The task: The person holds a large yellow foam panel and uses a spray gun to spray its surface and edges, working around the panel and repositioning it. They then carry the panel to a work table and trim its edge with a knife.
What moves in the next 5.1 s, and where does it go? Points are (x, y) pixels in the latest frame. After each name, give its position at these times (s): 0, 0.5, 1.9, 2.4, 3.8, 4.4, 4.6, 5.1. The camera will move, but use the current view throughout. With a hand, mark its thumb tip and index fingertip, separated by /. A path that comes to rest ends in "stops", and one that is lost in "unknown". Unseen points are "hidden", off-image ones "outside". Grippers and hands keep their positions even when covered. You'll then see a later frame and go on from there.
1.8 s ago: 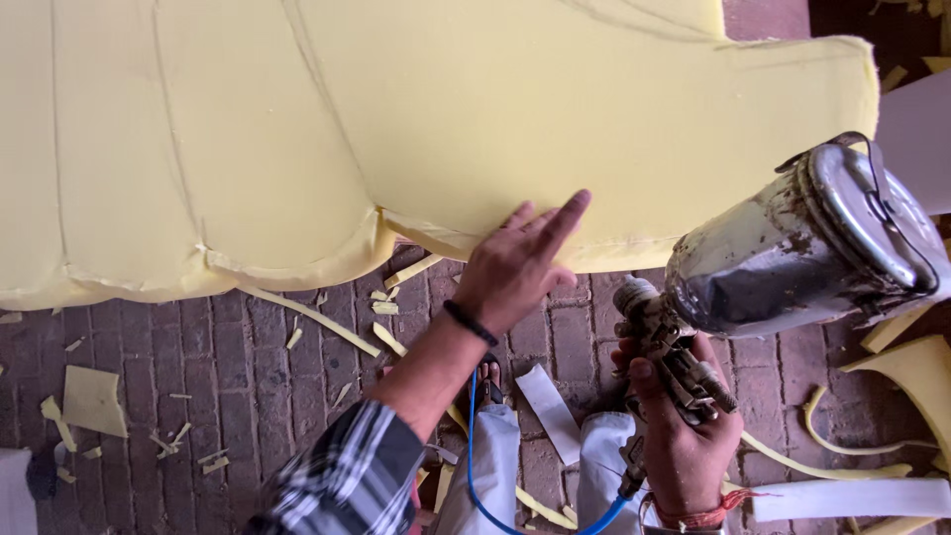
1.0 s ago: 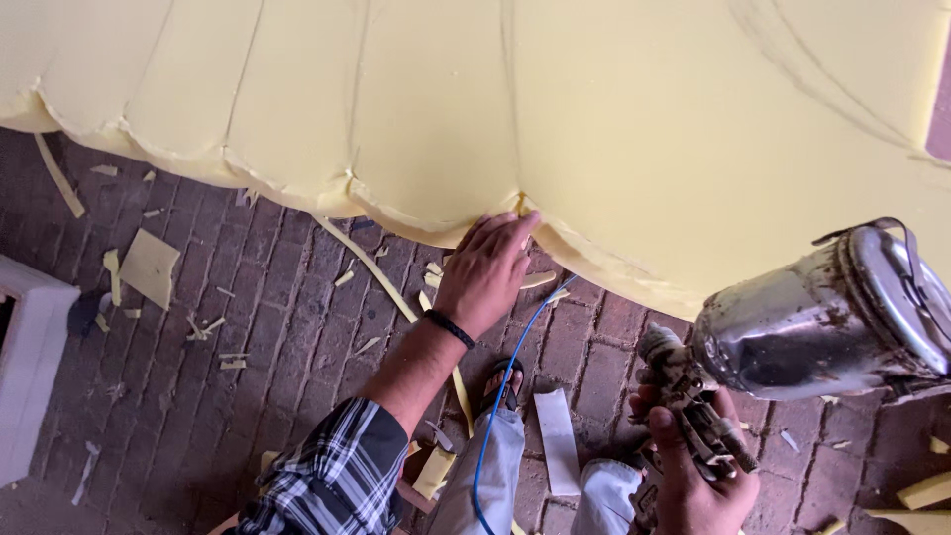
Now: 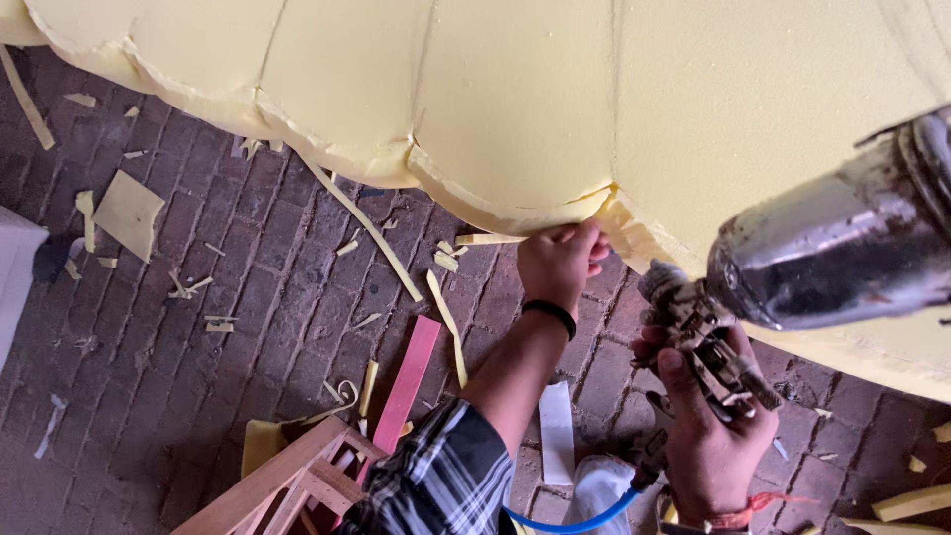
metal spray gun with cup and blue hose: (780, 275) (787, 248) (762, 254) (741, 270) (623, 219) (588, 191) (607, 195) (642, 240)
left hand: (598, 216)/(603, 229) (600, 205)/(613, 221) (588, 227)/(572, 156) (593, 200)/(577, 164) (501, 211)/(484, 219) (509, 215)/(493, 223) (508, 216)/(490, 221) (514, 196)/(510, 175)
right hand: (667, 350)/(683, 314) (679, 325)/(701, 278) (668, 348)/(682, 309) (651, 357)/(664, 320) (541, 306)/(553, 276) (520, 280)/(544, 241) (537, 286)/(560, 251) (562, 317)/(575, 288)

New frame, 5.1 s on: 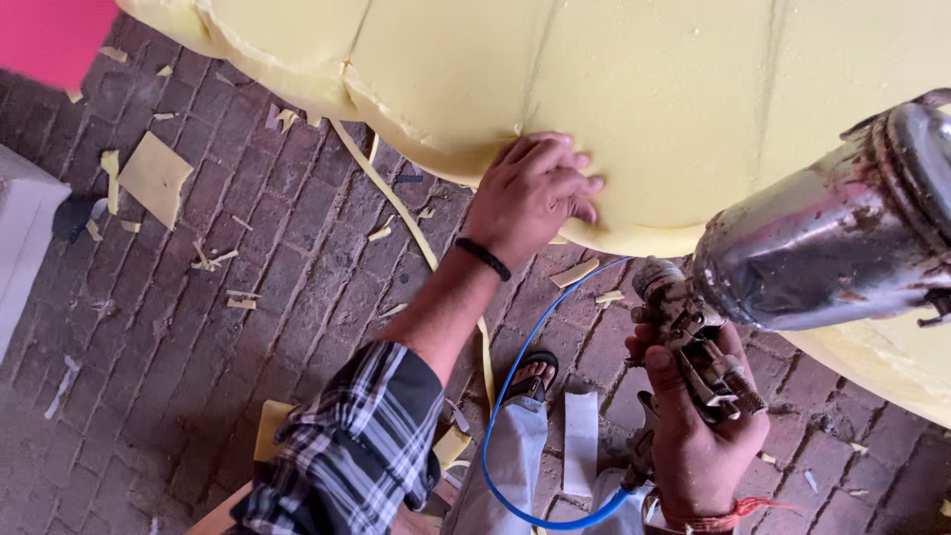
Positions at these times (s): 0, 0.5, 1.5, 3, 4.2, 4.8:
metal spray gun with cup and blue hose: (765, 275) (841, 306) (810, 240) (820, 268) (631, 305) (608, 222)
left hand: (594, 204)/(594, 182) (629, 228)/(608, 239) (617, 237)/(589, 240) (421, 349)/(421, 343) (543, 214)/(535, 247) (527, 223)/(523, 239)
right hand: (659, 349)/(673, 317) (704, 367)/(720, 346) (695, 335)/(718, 293) (705, 366)/(710, 317) (517, 332)/(555, 309) (511, 278)/(552, 254)

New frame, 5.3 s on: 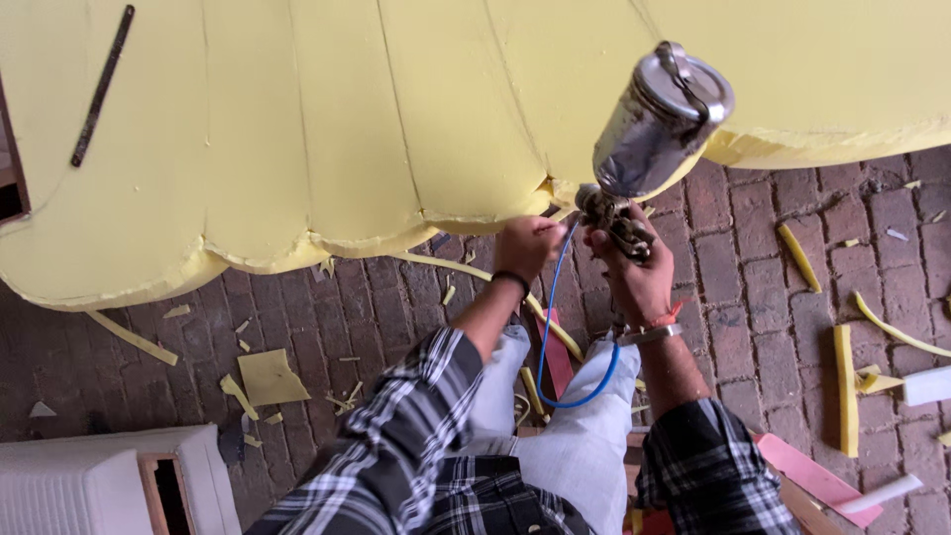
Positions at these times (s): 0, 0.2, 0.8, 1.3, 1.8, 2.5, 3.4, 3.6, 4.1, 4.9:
metal spray gun with cup and blue hose: (636, 156) (645, 174) (643, 194) (655, 206) (598, 207) (579, 219) (520, 194) (497, 192) (444, 197) (315, 162)
left hand: (556, 215)/(554, 223) (546, 215)/(527, 169) (534, 183)/(526, 165) (562, 199)/(536, 148) (447, 203)/(447, 214) (427, 208)/(455, 227) (430, 215)/(440, 225) (335, 215)/(361, 234) (348, 219)/(360, 228) (353, 219)/(365, 229)
right hand: (598, 233)/(615, 199) (603, 246)/(620, 213) (598, 262)/(613, 230) (603, 270)/(618, 239) (559, 273)/(566, 246) (538, 289)/(544, 264) (494, 267)/(504, 234) (478, 268)/(485, 235) (439, 274)/(446, 239) (329, 234)/(329, 206)

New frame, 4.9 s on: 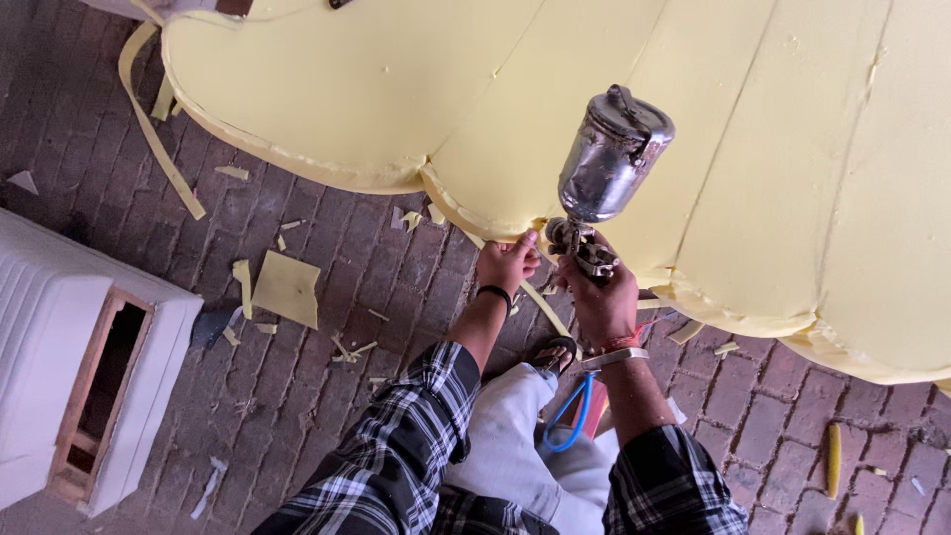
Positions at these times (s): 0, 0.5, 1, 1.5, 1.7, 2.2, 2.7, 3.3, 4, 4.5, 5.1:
metal spray gun with cup and blue hose: (599, 186) (629, 195) (646, 304) (626, 328) (624, 337) (605, 309) (544, 263) (458, 218) (419, 230) (421, 207) (407, 203)
left hand: (535, 231)/(534, 244) (502, 283)/(501, 272) (539, 248)/(566, 194) (531, 265)/(563, 209) (530, 284)/(575, 224) (496, 246)/(517, 201) (383, 238)/(390, 180) (365, 231)/(367, 186) (387, 213)/(392, 234) (400, 210)/(403, 227) (398, 211)/(402, 225)
right hand: (565, 256)/(573, 228) (575, 265)/(599, 237) (573, 349)/(599, 328) (546, 360)/(579, 345) (543, 362)/(574, 348) (524, 341)/(552, 326) (473, 311)/(501, 289) (401, 276)/(427, 252) (352, 259)/(379, 247) (355, 245)/(383, 233) (345, 248)/(374, 236)

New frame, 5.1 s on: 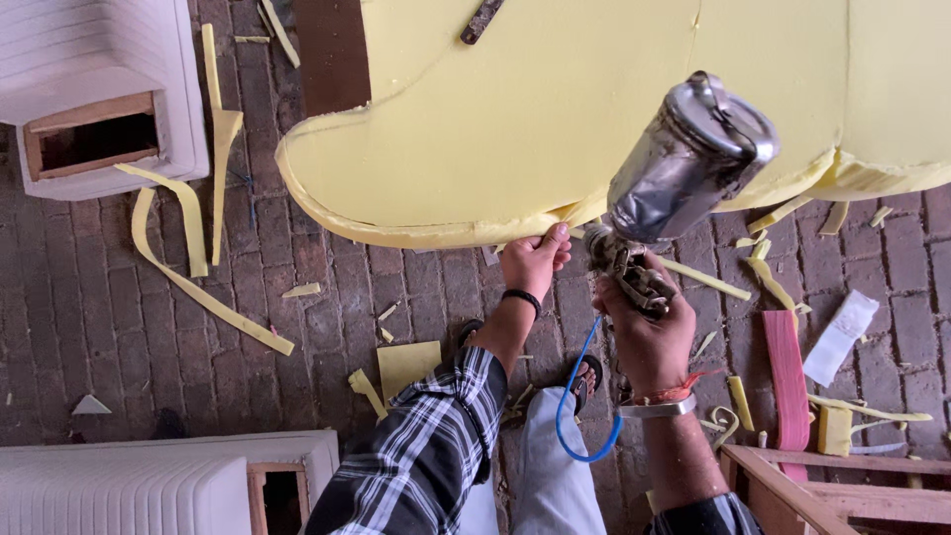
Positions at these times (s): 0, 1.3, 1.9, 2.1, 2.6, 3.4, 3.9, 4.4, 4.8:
metal spray gun with cup and blue hose: (664, 193) (701, 248) (783, 280) (797, 285) (671, 251) (471, 227) (427, 204) (410, 193) (419, 193)
left hand: (564, 225)/(566, 238) (557, 192)/(551, 151) (616, 160)/(611, 90) (610, 157)/(595, 91) (401, 232)/(370, 241) (365, 196)/(359, 214) (389, 212)/(371, 208) stops
right hand: (608, 278)/(626, 250) (642, 318)/(652, 285) (709, 344)/(715, 314) (721, 346)/(722, 319) (614, 325)/(618, 294) (424, 299)/(433, 270) (388, 275)/(398, 256) (379, 271)/(401, 237) (389, 274)/(408, 243)

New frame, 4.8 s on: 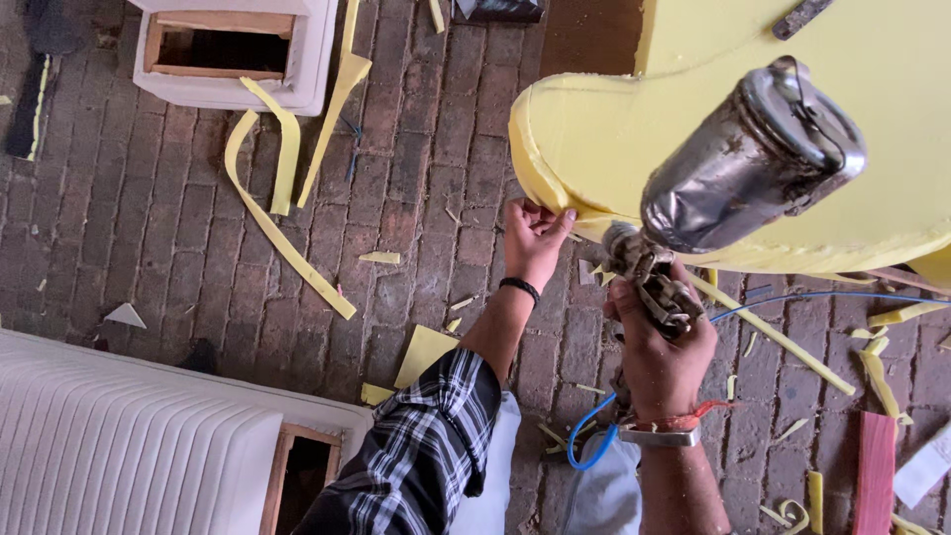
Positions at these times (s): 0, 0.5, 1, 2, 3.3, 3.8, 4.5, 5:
metal spray gun with cup and blue hose: (701, 205) (735, 245) (747, 268) (827, 296) (847, 285) (813, 297) (876, 321) (850, 269)
left hand: (569, 212)/(540, 208) (574, 218)/(596, 180) (578, 242)/(593, 193) (633, 246)/(636, 259) (643, 290)/(625, 256) (645, 239)/(651, 207) (675, 270)/(690, 202) (581, 241)/(553, 196)
right hand: (626, 286)/(650, 256) (653, 318)/(679, 286) (663, 335)/(685, 305) (726, 352)/(743, 321) (746, 351)/(764, 324) (727, 364)/(746, 336) (780, 381)/(793, 351) (768, 355)/(775, 318)

